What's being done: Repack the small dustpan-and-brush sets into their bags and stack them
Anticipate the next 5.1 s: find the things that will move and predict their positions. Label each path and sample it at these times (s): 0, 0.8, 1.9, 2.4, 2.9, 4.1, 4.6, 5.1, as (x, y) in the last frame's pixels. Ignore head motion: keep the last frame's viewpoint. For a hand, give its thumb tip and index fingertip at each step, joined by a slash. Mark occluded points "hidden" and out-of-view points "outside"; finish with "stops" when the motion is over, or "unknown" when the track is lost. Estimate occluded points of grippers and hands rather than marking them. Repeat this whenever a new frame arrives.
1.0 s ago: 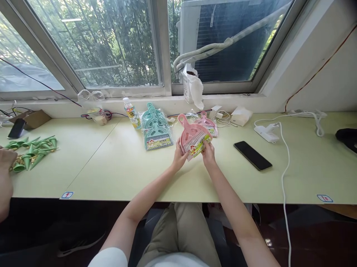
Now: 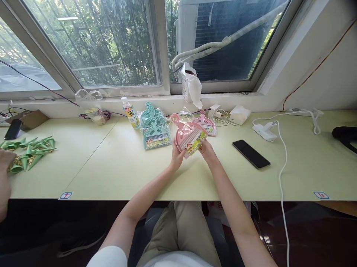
left hand: (188, 148)/(178, 135) (193, 150)/(188, 138) (191, 149)/(186, 138) (190, 148)/(185, 135) (189, 147)/(181, 134) (187, 145)/(186, 138) (188, 146)/(185, 138) (187, 146)/(182, 137)
right hand: (200, 139)/(199, 137) (196, 143)/(203, 136) (205, 138)/(204, 137) (201, 139)/(203, 136) (195, 146)/(199, 136) stops

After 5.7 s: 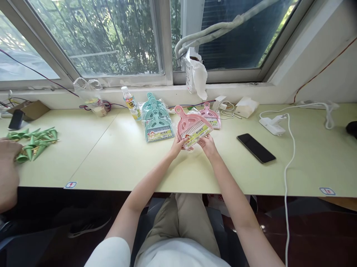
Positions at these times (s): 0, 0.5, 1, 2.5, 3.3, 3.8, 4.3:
pink dustpan-and-brush set in clear bag: (193, 128) (185, 131) (190, 136) (206, 119) (206, 116) stops
left hand: (189, 139)/(184, 130) (179, 138)/(179, 131) (184, 143)/(186, 142) (193, 125)/(194, 127) (193, 120)/(192, 113) (204, 127)/(210, 123) (203, 126)/(203, 118)
right hand: (200, 135)/(202, 132) (203, 137)/(201, 135) (204, 134)/(204, 134) (216, 128)/(220, 127) (215, 122)/(219, 119) (212, 122)/(214, 116) (213, 125)/(210, 121)

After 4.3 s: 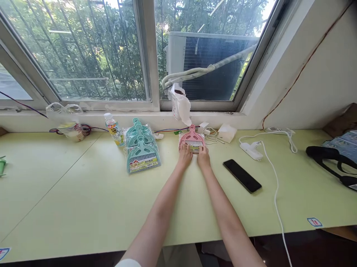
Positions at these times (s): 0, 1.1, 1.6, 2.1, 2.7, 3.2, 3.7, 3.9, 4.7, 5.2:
teal dustpan: (143, 156) (143, 156) (143, 156) (150, 158) (150, 154) (152, 154) (155, 159) (154, 159) (153, 161) (155, 158)
teal brush with blue bristles: (143, 154) (143, 154) (143, 154) (149, 156) (148, 153) (151, 153) (154, 158) (153, 158) (152, 159) (154, 156)
yellow-green printed label card: (143, 164) (143, 164) (143, 164) (153, 169) (154, 163) (156, 164) (158, 168) (158, 169) (159, 172) (162, 168)
clear plastic bag: (143, 156) (143, 156) (143, 156) (151, 158) (149, 153) (152, 153) (154, 159) (152, 159) (110, 164) (95, 174)
left hand: (191, 153)/(190, 144) (170, 160)/(171, 153) (134, 165)/(132, 168) (142, 168)/(143, 159) (147, 165)/(143, 158) (149, 166)/(145, 157) (144, 162)/(148, 157) (137, 159)/(143, 159) (92, 170)/(97, 163) (123, 157)/(129, 152)
right hand: (201, 152)/(198, 147) (189, 164)/(185, 161) (165, 164)/(165, 161) (173, 164)/(170, 156) (164, 166)/(162, 167) (166, 161)/(165, 163) (165, 164)/(167, 162) (164, 165)/(167, 162) (164, 165)/(167, 157) (168, 163)/(169, 156)

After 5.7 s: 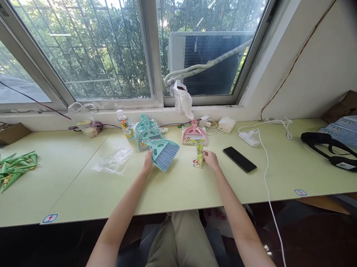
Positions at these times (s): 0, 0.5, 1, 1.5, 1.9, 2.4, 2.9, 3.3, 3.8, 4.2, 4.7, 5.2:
teal dustpan: (163, 153) (169, 159) (168, 165) (164, 166) (162, 166) (163, 166) (168, 169) (180, 174) (186, 170) (186, 170) (184, 169) (170, 160)
teal brush with blue bristles: (163, 153) (168, 158) (167, 162) (193, 165) (192, 164) (192, 164) (196, 166) (188, 167) (184, 172) (184, 172) (183, 171) (170, 160)
yellow-green printed label card: (199, 155) (212, 156) stops
left hand: (153, 149)/(156, 147) (161, 151)/(164, 150) (161, 151)/(166, 150) (156, 156)/(156, 158) (149, 152)/(152, 156) (143, 151)/(146, 157) (158, 161)/(150, 165) (172, 166)/(165, 173) (167, 164)/(170, 156) (167, 165)/(173, 163) (167, 163)/(172, 159) (168, 159)/(167, 153)
right hand: (201, 154)/(200, 151) (178, 155)/(179, 152) (166, 153)/(168, 154) (191, 154)/(195, 155) (196, 150)/(198, 154) (201, 150)/(201, 155) (191, 157)/(193, 155) (184, 157)/(187, 154) (177, 164)/(180, 162) (177, 165)/(179, 163) (178, 164)/(179, 162) (178, 150)/(177, 150)

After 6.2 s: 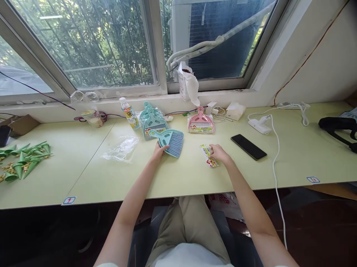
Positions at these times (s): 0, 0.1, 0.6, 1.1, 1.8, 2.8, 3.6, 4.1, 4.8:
teal dustpan: (171, 142) (171, 142) (170, 142) (170, 141) (163, 135) (168, 136) (167, 135) (172, 135) (169, 135)
teal brush with blue bristles: (170, 141) (170, 141) (170, 141) (170, 141) (161, 134) (166, 135) (165, 134) (170, 135) (167, 133)
yellow-green printed label card: (210, 155) (208, 156) (206, 157) (202, 157) hidden (174, 138) stops
clear plastic bag: (121, 149) (121, 149) (121, 149) (121, 149) (121, 149) (121, 149) (127, 137) (133, 139) (144, 128)
left hand: (170, 145)/(165, 140) (170, 145)/(165, 139) (169, 145)/(165, 139) (169, 145)/(164, 138) (168, 143)/(159, 135) (168, 141)/(162, 135) (139, 139)/(139, 137) (144, 138)/(143, 135) (138, 138)/(118, 139)

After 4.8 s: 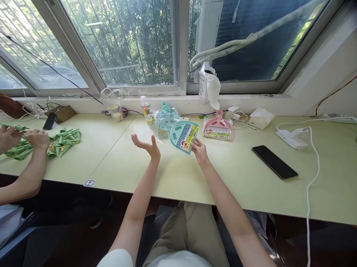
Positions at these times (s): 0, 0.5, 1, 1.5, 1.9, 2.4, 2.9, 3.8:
teal dustpan: (183, 136) (182, 134) (185, 133) (184, 134) (186, 133) (191, 137) (190, 137) (186, 133)
teal brush with blue bristles: (181, 134) (180, 133) (183, 132) (183, 132) (185, 132) (190, 135) (189, 135) (185, 132)
yellow-green printed label card: (190, 138) (188, 138) (191, 137) (190, 138) (192, 141) (194, 144) (193, 143) (190, 139)
clear plastic bag: (160, 127) (169, 127) (171, 126) (176, 128) (182, 129) (190, 135) (190, 136) (186, 134)
left hand: (152, 135)/(135, 134) (172, 137)/(170, 132) (174, 137)/(176, 134) (179, 139)/(180, 137) (185, 144)/(183, 140) (188, 148)/(186, 140) (186, 149)/(184, 139) (184, 144)/(184, 139)
right hand: (190, 143)/(192, 138) (188, 142)/(190, 138) (190, 142)/(193, 138) (190, 142)/(193, 139) (195, 140)/(195, 139) (204, 138)/(204, 138) (203, 138)/(203, 138) (191, 142)/(194, 136)

